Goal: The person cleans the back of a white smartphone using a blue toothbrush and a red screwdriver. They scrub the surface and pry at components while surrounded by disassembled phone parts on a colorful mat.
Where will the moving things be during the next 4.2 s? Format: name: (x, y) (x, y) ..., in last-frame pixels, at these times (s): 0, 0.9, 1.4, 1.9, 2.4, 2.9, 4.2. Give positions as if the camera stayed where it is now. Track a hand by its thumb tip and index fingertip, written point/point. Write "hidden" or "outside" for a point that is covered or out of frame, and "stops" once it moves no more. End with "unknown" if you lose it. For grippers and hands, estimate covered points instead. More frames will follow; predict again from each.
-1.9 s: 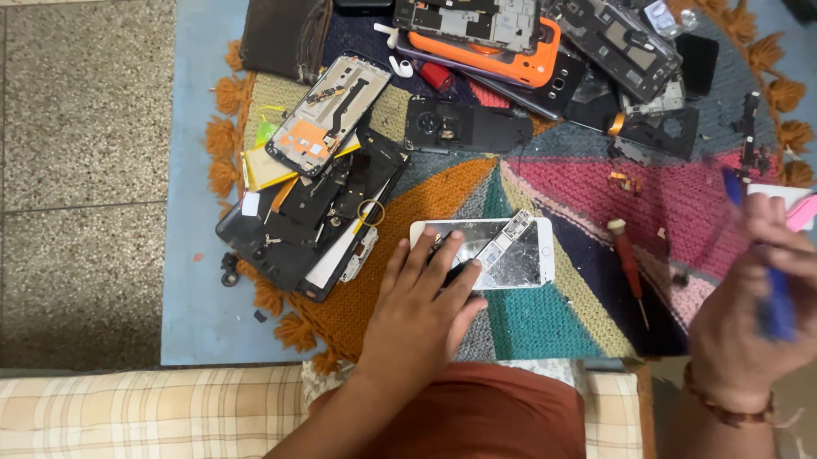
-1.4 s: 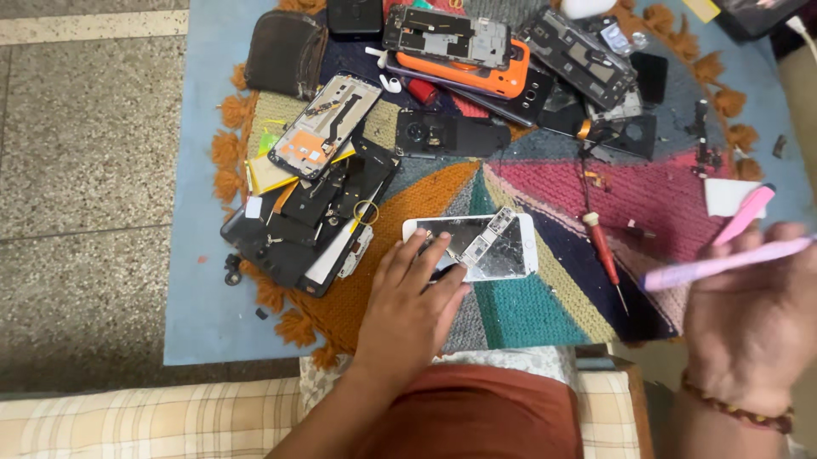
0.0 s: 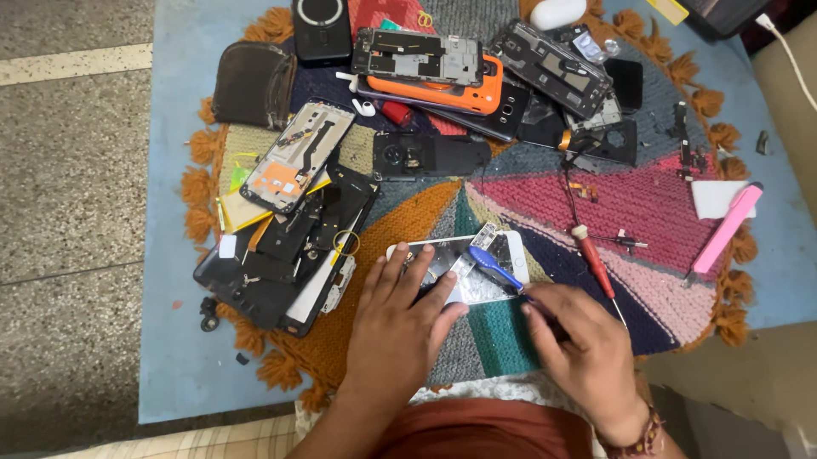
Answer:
blue and pink toothbrush: (534, 298) (531, 295) (527, 297) (519, 307) (524, 299) (528, 291) (529, 286)
left hand: (465, 313)/(452, 276) (465, 308)/(446, 275) (452, 299)/(425, 264) (452, 298)/(421, 265) (442, 304)/(420, 269) (434, 326)/(416, 268) (433, 322)/(422, 268)
right hand: (528, 315)/(533, 291) (527, 312)/(528, 289) (543, 326)/(525, 296) (540, 342)/(517, 310) (542, 331)/(523, 300) (551, 329)/(528, 294) (548, 321)/(526, 287)

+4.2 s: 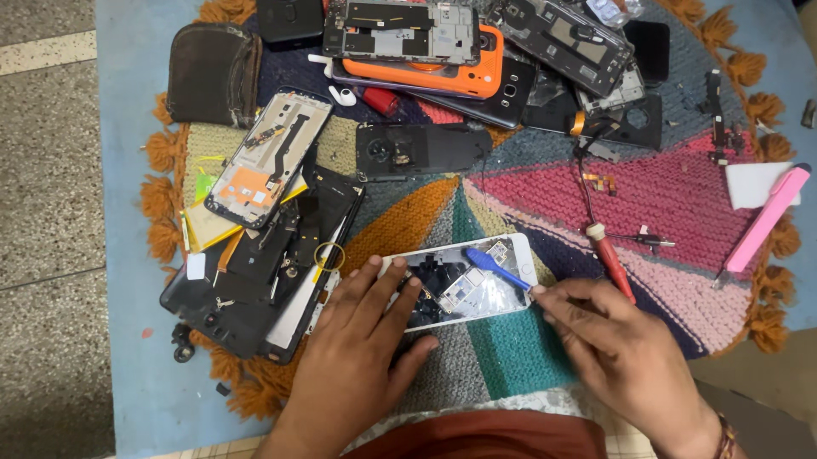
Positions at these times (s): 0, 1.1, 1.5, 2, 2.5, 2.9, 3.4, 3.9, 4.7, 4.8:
blue and pink toothbrush: (539, 295) (552, 302) (537, 295) (529, 276) (489, 281) (534, 304) (538, 301) (547, 280) (547, 284) (538, 307)
left hand: (430, 344)/(414, 283) (429, 338)/(418, 295) (427, 336)/(413, 290) (421, 337)/(419, 297) (417, 339)/(420, 319) (413, 332)/(412, 313) stops
right hand: (561, 333)/(535, 296) (572, 342)/(558, 305) (544, 323)/(539, 290) (532, 306)/(532, 272) (492, 314)/(491, 281) (558, 333)/(538, 310) (563, 336)/(536, 311) (575, 317)/(553, 289) (576, 322)/(549, 296) (566, 336)/(539, 317)

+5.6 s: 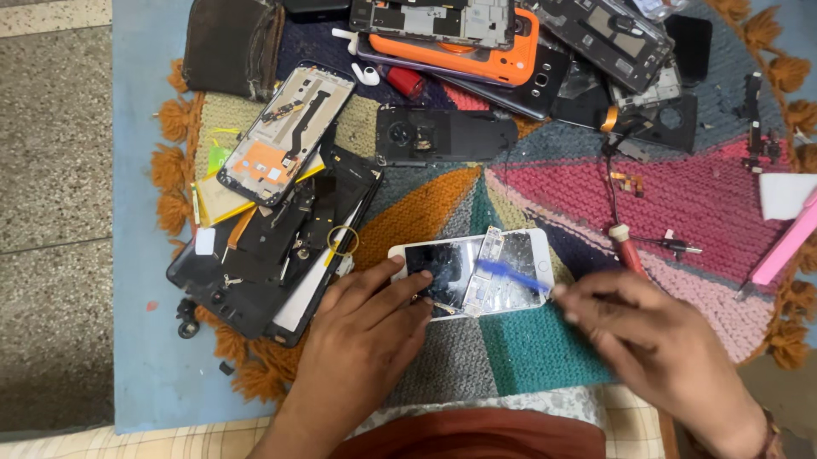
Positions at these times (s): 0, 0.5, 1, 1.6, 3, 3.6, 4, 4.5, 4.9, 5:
blue and pink toothbrush: (560, 293) (566, 282) (584, 268) (659, 236) (648, 250) stops
red screwdriver: (633, 260) (633, 260) (633, 260) (633, 260) (563, 342) (558, 329) stops
left hand: (426, 324)/(426, 306) (424, 326)/(424, 309) (424, 325)/(424, 307) (411, 320)/(429, 295) (451, 358)/(457, 313) (451, 353)/(454, 315) (451, 359)/(453, 312) (452, 353)/(456, 306) (445, 343)/(456, 306) (437, 339)/(454, 305)
right hand: (592, 333)/(570, 315) (590, 318)/(569, 287) (601, 306)/(589, 271) (690, 258)/(690, 249) (534, 333)/(548, 333) (526, 325)/(546, 328) stops

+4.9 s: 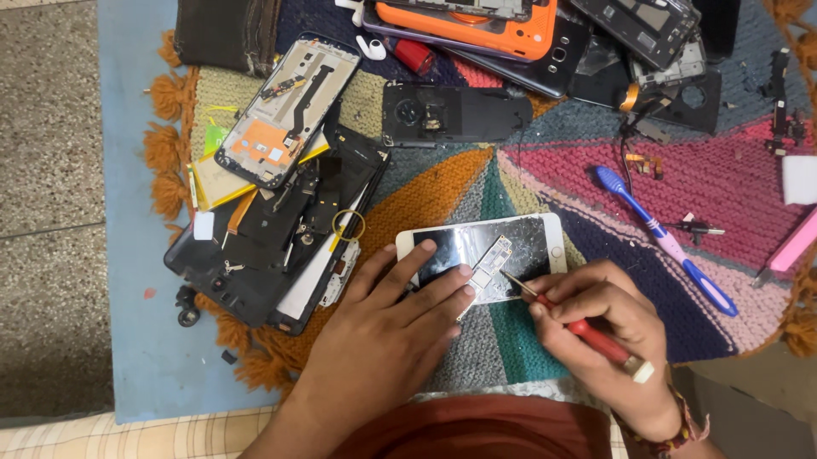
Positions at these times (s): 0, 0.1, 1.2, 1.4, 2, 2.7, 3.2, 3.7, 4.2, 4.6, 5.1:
blue and pink toothbrush: (665, 238) (665, 238) (665, 238) (665, 238) (665, 238) (665, 238) (662, 248) (661, 237) (668, 245) (678, 242) (621, 302)
red screwdriver: (580, 328) (583, 327) (585, 326) (585, 322) (745, 293) (745, 231) (754, 238) stops
narrow phone logic board: (485, 270) (485, 270) (482, 273) (482, 273) (482, 276) (477, 278) (470, 286) (470, 286) (469, 292) (479, 274) (504, 258)
left hand: (454, 335)/(465, 297) (446, 331)/(464, 295) (440, 325)/(453, 302) (441, 327)/(453, 302) (418, 350)/(424, 329) (426, 372)/(418, 324) (417, 370)/(410, 329) (431, 366)/(424, 320) (430, 358)/(432, 309) (440, 339)/(458, 310) (446, 291)/(476, 284)
right hand: (536, 314)/(554, 318) (536, 315)/(556, 317) (537, 308)/(556, 315) (540, 309)/(559, 314) (715, 287)/(734, 281) (728, 243)/(746, 219) (694, 280)/(732, 245) (671, 271)/(691, 252) (676, 273)/(690, 253) (689, 277)/(699, 258) (630, 340)/(627, 304)

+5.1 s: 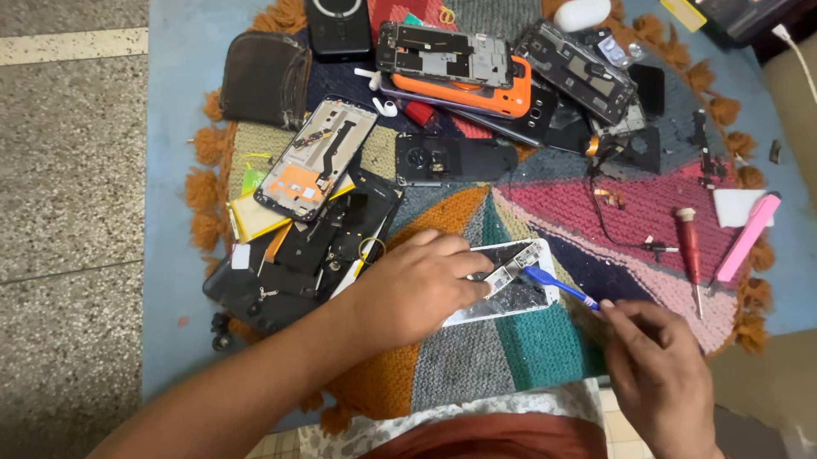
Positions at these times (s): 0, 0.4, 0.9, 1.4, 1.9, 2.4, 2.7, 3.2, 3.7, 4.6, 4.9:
blue and pink toothbrush: (600, 309) (577, 314) (564, 328) (571, 318) (562, 321) (550, 327) (559, 318) (557, 324) (555, 324) (560, 314) (553, 315)
left hand: (462, 301)/(486, 294) (471, 328)/(485, 287) (473, 328)/(491, 275) (464, 331)/(488, 282) (465, 327)/(470, 273) (455, 285)/(463, 270) (457, 283)/(467, 268) (458, 283)/(467, 270) stops
right hand: (612, 339)/(606, 307) (588, 347)/(581, 316) (582, 368)/(571, 329) (590, 362)/(580, 321) (584, 363)/(574, 326) (576, 371)/(564, 337) (582, 362)/(568, 321) (584, 368)/(571, 331) (583, 368)/(569, 336) (586, 361)/(574, 327) (582, 362)/(568, 327)

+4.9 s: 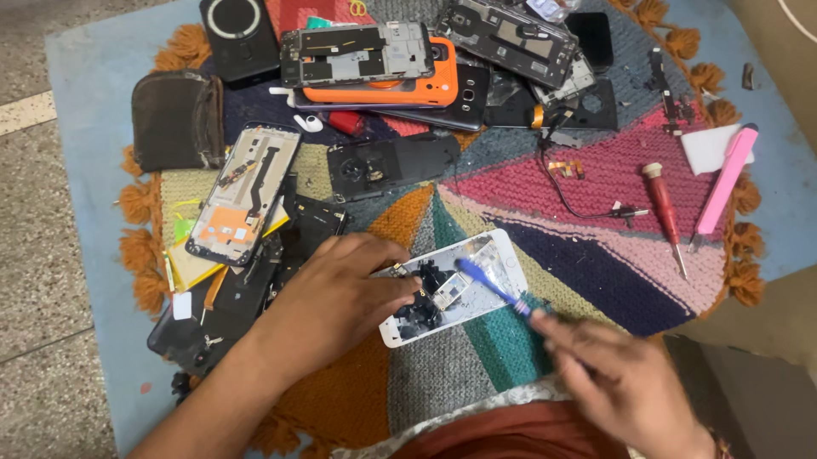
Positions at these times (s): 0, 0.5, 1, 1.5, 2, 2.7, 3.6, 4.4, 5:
blue and pink toothbrush: (525, 310) (531, 304) (529, 304) (535, 296) (530, 303) (528, 296) (509, 327) (508, 327) (518, 317)
right hand: (560, 357)/(539, 322) (562, 353)/(544, 313) (562, 357)/(541, 309) (570, 346)/(552, 308) (564, 355)/(541, 316) (556, 347)/(536, 303) (553, 376)/(525, 332) (551, 370)/(522, 332) (557, 364)/(527, 325)

